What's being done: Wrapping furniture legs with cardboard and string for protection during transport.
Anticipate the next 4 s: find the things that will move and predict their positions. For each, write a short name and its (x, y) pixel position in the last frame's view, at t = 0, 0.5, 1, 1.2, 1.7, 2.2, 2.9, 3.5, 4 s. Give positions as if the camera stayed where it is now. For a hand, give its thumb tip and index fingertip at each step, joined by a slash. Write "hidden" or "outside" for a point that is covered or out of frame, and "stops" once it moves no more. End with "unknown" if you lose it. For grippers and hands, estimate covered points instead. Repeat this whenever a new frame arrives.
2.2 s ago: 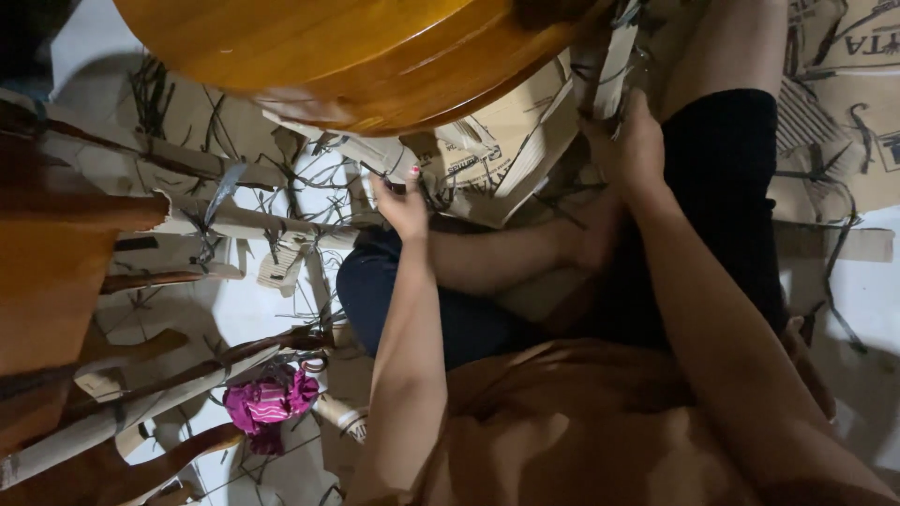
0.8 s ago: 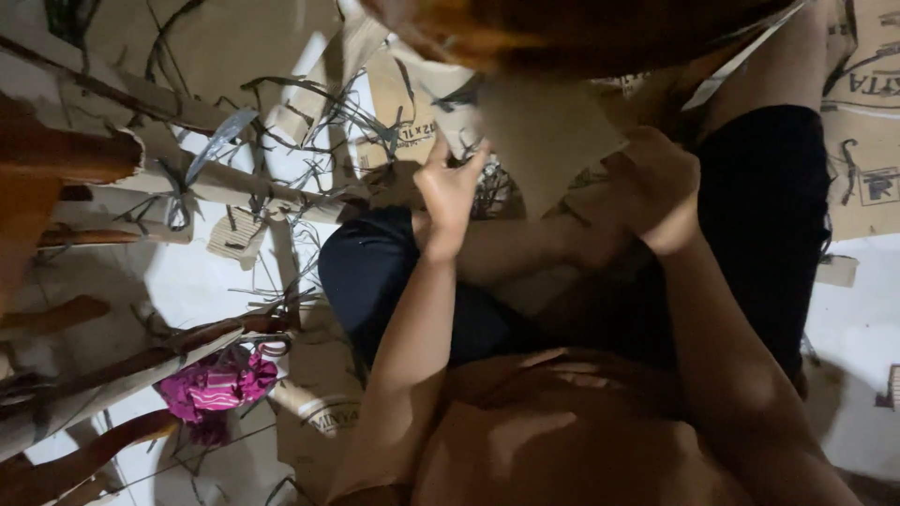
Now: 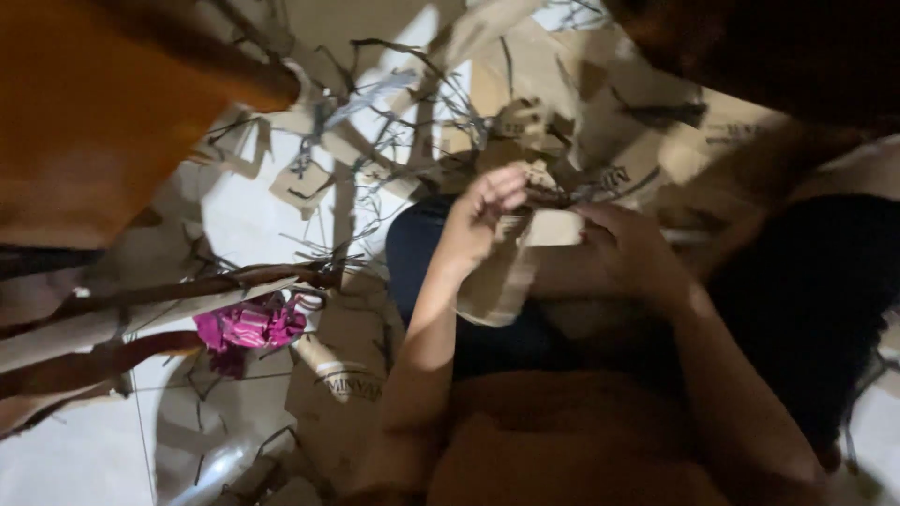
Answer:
corrugated cardboard strip: (527, 253) (508, 260) (520, 245) (523, 236) (545, 267) (636, 219) (680, 305) outside outside
left hand: (508, 236)/(512, 169) (478, 269)/(489, 267) (492, 254)/(496, 244) (471, 237)/(493, 224) (480, 222)/(474, 211) (527, 297)/(540, 207) (539, 367)/(553, 265) (392, 263)/(399, 267) (413, 296)/(420, 297)
right hand: (583, 229)/(576, 210) (492, 163)/(479, 156) (465, 159)/(459, 142) (477, 158)/(475, 158) (582, 244)/(582, 242) (717, 262)/(715, 253) (757, 379)/(758, 353) unknown

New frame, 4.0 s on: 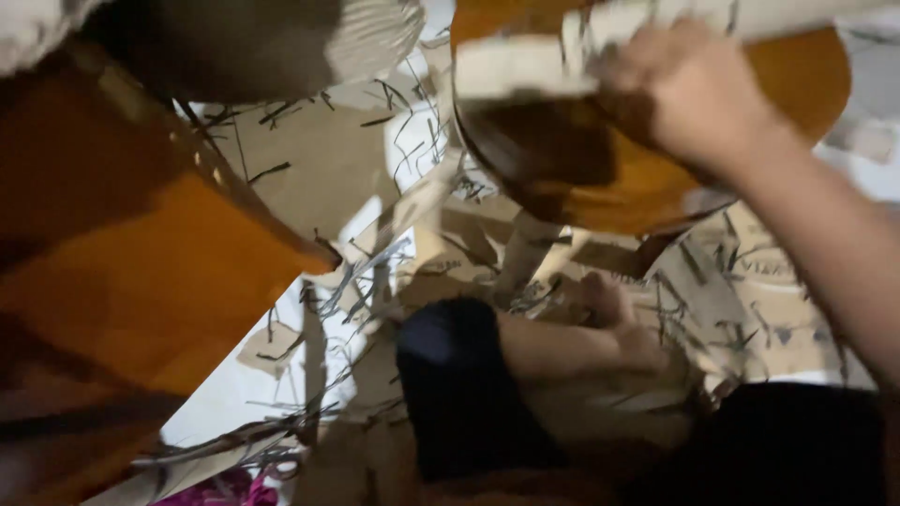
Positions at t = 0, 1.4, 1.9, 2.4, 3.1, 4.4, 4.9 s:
corrugated cardboard strip: (633, 42) (657, 66) (648, 60) (656, 96) (729, 32) (702, 22) (702, 22)
black plastic string: hidden (577, 55) (579, 62) (516, 107) (624, 27) (545, 51) (582, 54)
black plastic string: hidden (677, 31) (678, 43) (696, 47) (726, 11) outside (723, 3)
right hand: (622, 89)/(620, 78) (646, 202)/(612, 99) (651, 211)/(606, 141) (749, 186)/(677, 106) (715, 89)/(699, 76) (689, 81)/(682, 56) (691, 72)/(671, 58)

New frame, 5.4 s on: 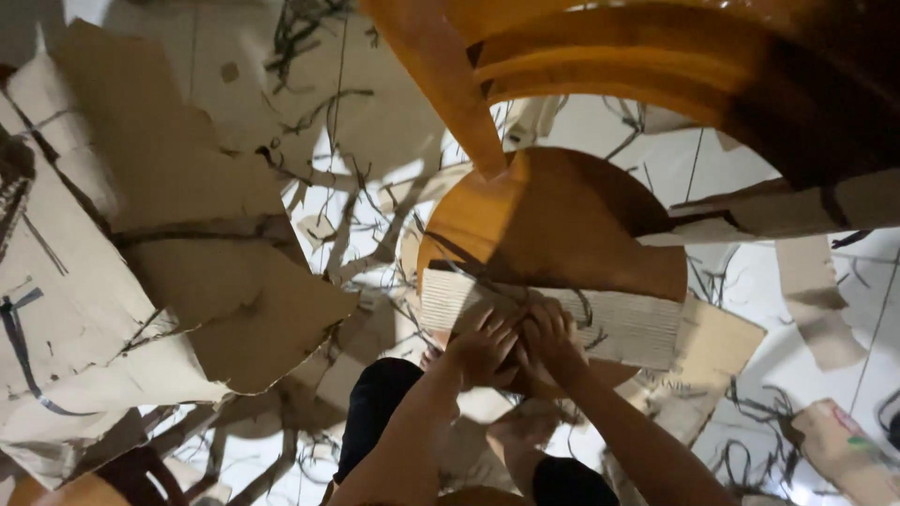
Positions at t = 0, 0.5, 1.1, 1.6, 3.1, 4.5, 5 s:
corrugated cardboard strip: (551, 318) (555, 318) (553, 320) (551, 319) (528, 313) (443, 97) (446, 100)
black plastic string: (485, 278) (483, 276) (479, 281) (482, 280) hidden (547, 252) (547, 252)
left hand: (520, 375)/(520, 332) (519, 369)/(522, 329) (521, 364)/(521, 331) (525, 362)/(522, 332) (436, 353)/(428, 337) (420, 100)/(412, 91) (423, 97)/(407, 73)
right hand: (516, 343)/(526, 325) (519, 340)/(528, 322) (523, 345)/(532, 325) (521, 348)/(534, 326) (531, 339)/(545, 274) (501, 90)/(528, 59) (529, 244)/(583, 236)

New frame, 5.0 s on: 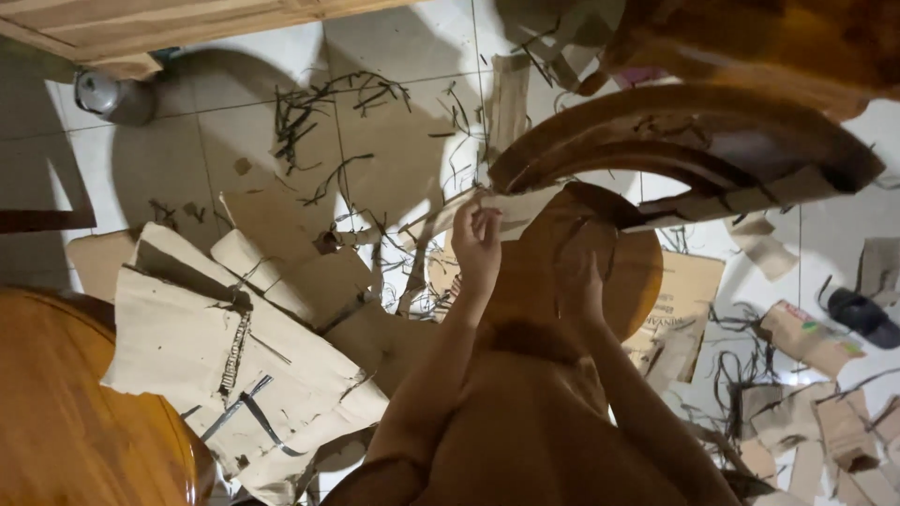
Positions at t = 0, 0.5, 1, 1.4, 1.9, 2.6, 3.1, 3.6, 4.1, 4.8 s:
left hand: (497, 213)/(485, 202) (519, 272)/(463, 254) (544, 276)/(507, 257) (539, 275)/(507, 252) (542, 270)/(508, 250) (538, 278)/(510, 257) (540, 277)/(517, 257) (558, 299)/(563, 285) (553, 300)/(559, 285) (550, 293)/(551, 285)
right hand: (558, 266)/(589, 250) (572, 325)/(597, 303) (570, 303)/(590, 289) (568, 303)/(589, 285) (568, 302)/(590, 284) (575, 305)/(592, 291) (574, 304)/(584, 287) (568, 314)/(563, 296) stops

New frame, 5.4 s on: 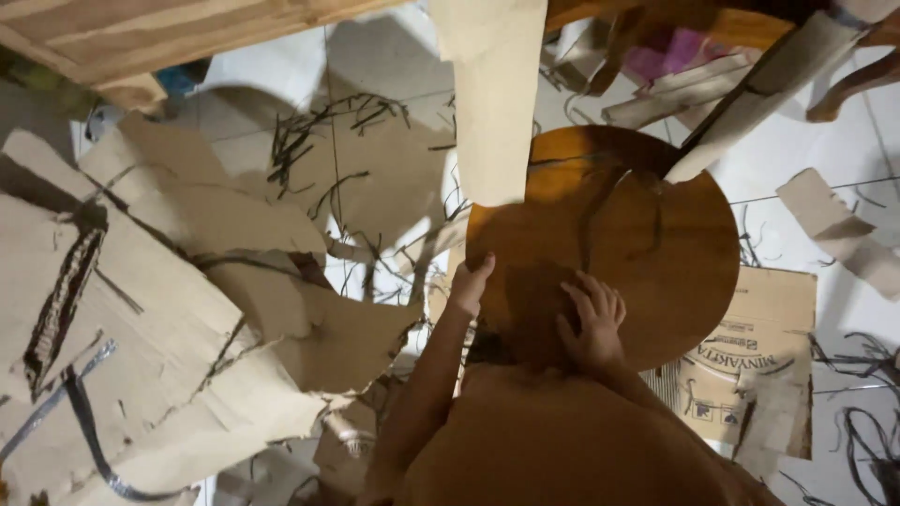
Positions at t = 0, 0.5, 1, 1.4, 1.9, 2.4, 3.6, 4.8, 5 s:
corrugated cardboard strip: (492, 98) (492, 98) (492, 98) (524, 190) (505, 188) (521, 177) (508, 161) stops
black plastic string: (588, 222) (588, 222) (634, 203) (643, 228) (557, 205) (552, 206) (553, 220) (517, 232) (518, 233)
left hand: (497, 251)/(487, 253) (557, 342)/(551, 331) (563, 337)/(551, 340) (552, 255)/(475, 207) (567, 220)/(511, 178) (535, 217)/(511, 206) (538, 233)/(558, 223) (520, 233)/(504, 227) (533, 242)/(521, 239)
right hand: (559, 318)/(565, 283) (602, 269)/(597, 244) (589, 226)/(593, 227) (663, 189)/(652, 190) (558, 179)/(550, 172) (559, 196)/(542, 190) (554, 245)/(561, 238) (544, 232)/(530, 232) (536, 233)/(533, 235)

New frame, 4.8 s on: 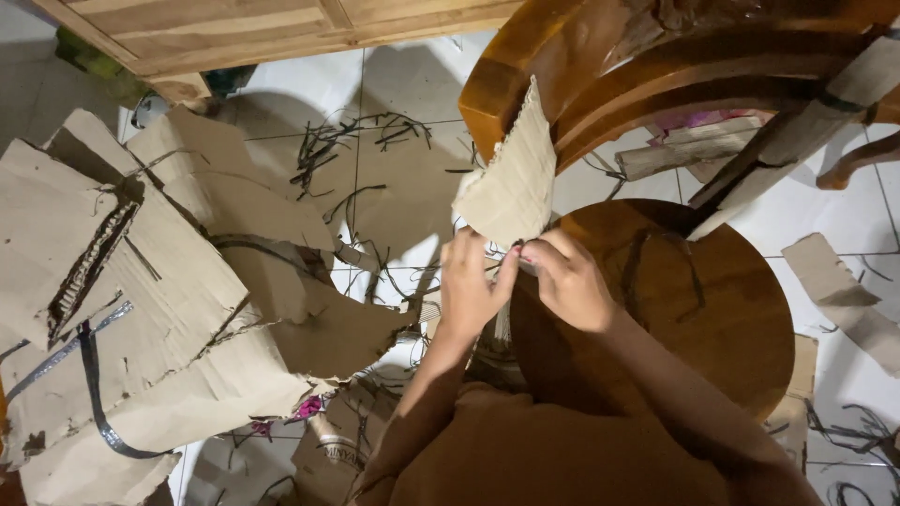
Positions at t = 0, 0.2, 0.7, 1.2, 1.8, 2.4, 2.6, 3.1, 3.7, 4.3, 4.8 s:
black plastic string: (512, 250) (513, 251) (516, 251) (528, 242) (541, 259) (529, 246) (522, 245) (511, 248) (512, 249) (500, 254) (513, 253)
left hand: (515, 251)/(500, 243) (526, 261)/(515, 257) (487, 253)/(495, 258) (515, 254)/(501, 244) (544, 245)/(536, 248) (527, 248)/(524, 245) (518, 239)/(507, 246) (493, 237)/(492, 224) (492, 244)/(490, 230) (493, 268)/(495, 261) (512, 233)/(510, 222)
right hand: (538, 253)/(524, 251) (530, 254)/(527, 255) (545, 251)/(530, 252) (547, 230)/(548, 230) (553, 266)/(549, 269) (549, 250)/(537, 252) (551, 254)/(531, 252) (537, 251)/(518, 249) (527, 247)/(519, 246) (514, 249)/(524, 240) (523, 251)/(521, 252)

